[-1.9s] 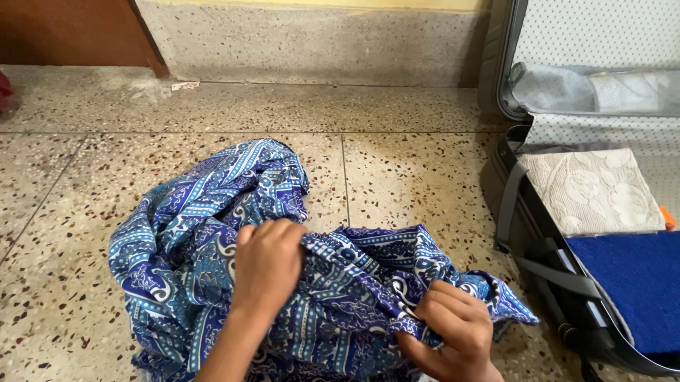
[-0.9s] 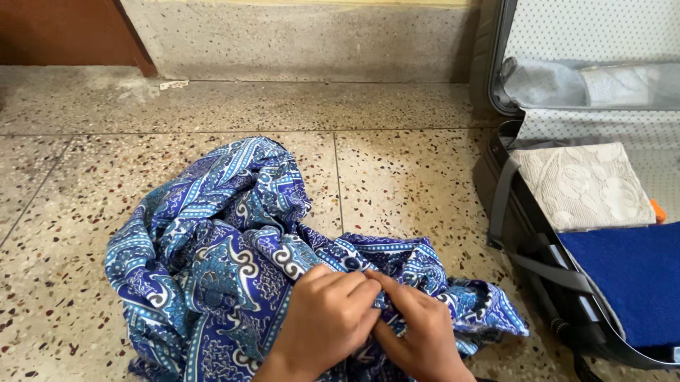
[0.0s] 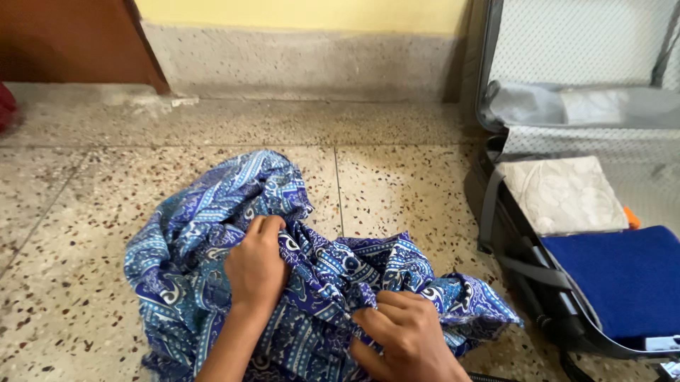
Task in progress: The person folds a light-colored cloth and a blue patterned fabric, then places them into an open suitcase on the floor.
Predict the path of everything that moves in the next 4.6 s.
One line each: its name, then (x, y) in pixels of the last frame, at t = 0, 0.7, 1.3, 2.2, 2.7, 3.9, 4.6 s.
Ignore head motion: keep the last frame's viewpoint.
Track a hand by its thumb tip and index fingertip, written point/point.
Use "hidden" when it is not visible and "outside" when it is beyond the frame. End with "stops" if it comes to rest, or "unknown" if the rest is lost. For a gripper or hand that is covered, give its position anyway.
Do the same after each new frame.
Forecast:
blue patterned fabric: (297, 278) (299, 245) (365, 270) (366, 248) (364, 254) (349, 261) (351, 262)
left hand: (267, 239)/(280, 226) (148, 89)/(158, 98) (210, 252)/(223, 231) (328, 270)/(328, 259) (374, 317)/(378, 299) (270, 261)/(276, 225) (283, 259)/(284, 252)
right hand: (360, 341)/(365, 325) (478, 203)/(519, 210) (470, 263)/(493, 261) (414, 287)/(428, 293) (387, 318)/(384, 292) (449, 271)/(447, 265) (441, 276)/(437, 269)

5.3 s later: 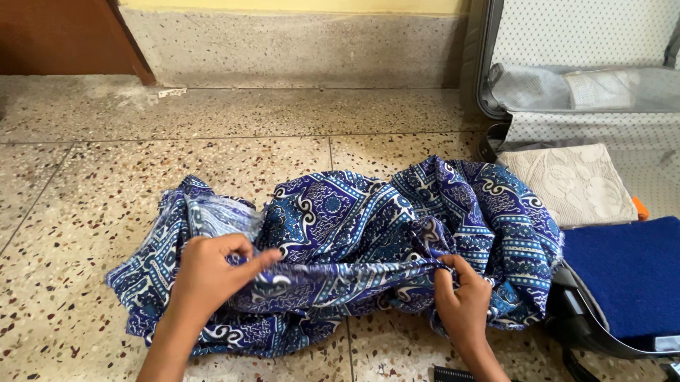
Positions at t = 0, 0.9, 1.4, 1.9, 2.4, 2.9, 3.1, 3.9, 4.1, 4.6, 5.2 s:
left hand: (277, 256)/(250, 265) (371, 287)/(365, 279) (372, 295)/(371, 288) (373, 294)/(365, 288) (356, 297)/(333, 291) (281, 254)/(275, 253) (264, 249)/(264, 244) (266, 241)/(262, 216) (262, 235)/(266, 225) (232, 218)/(227, 220) (241, 226)/(240, 220)
right hand: (442, 269)/(436, 263) (398, 288)/(401, 267) (382, 313)/(383, 270) (372, 308)/(372, 283) (403, 281)/(400, 268) (443, 257)/(445, 248) (439, 261)/(441, 252) (432, 265)/(432, 255) (432, 265)/(432, 256) (426, 265)/(426, 256) (422, 269)/(424, 261)

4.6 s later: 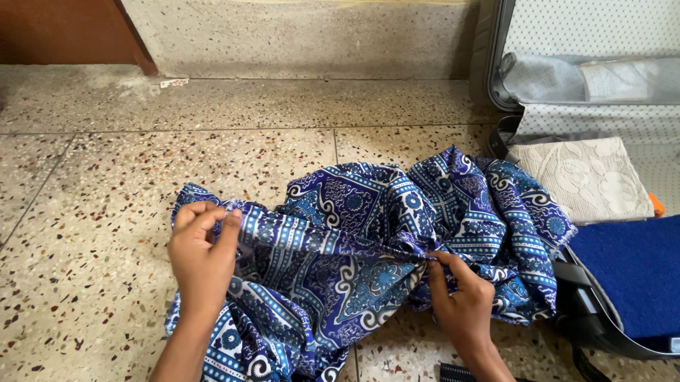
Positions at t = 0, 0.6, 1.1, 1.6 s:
blue patterned fabric: (356, 260) (357, 261) (351, 267) (288, 228)
left hand: (236, 212)/(232, 215) (246, 221)/(244, 215) (245, 225)/(243, 213) (110, 205)/(110, 195)
right hand: (433, 261)/(433, 252) (429, 265)/(430, 256) (433, 258)/(437, 248) (345, 76)/(351, 68)

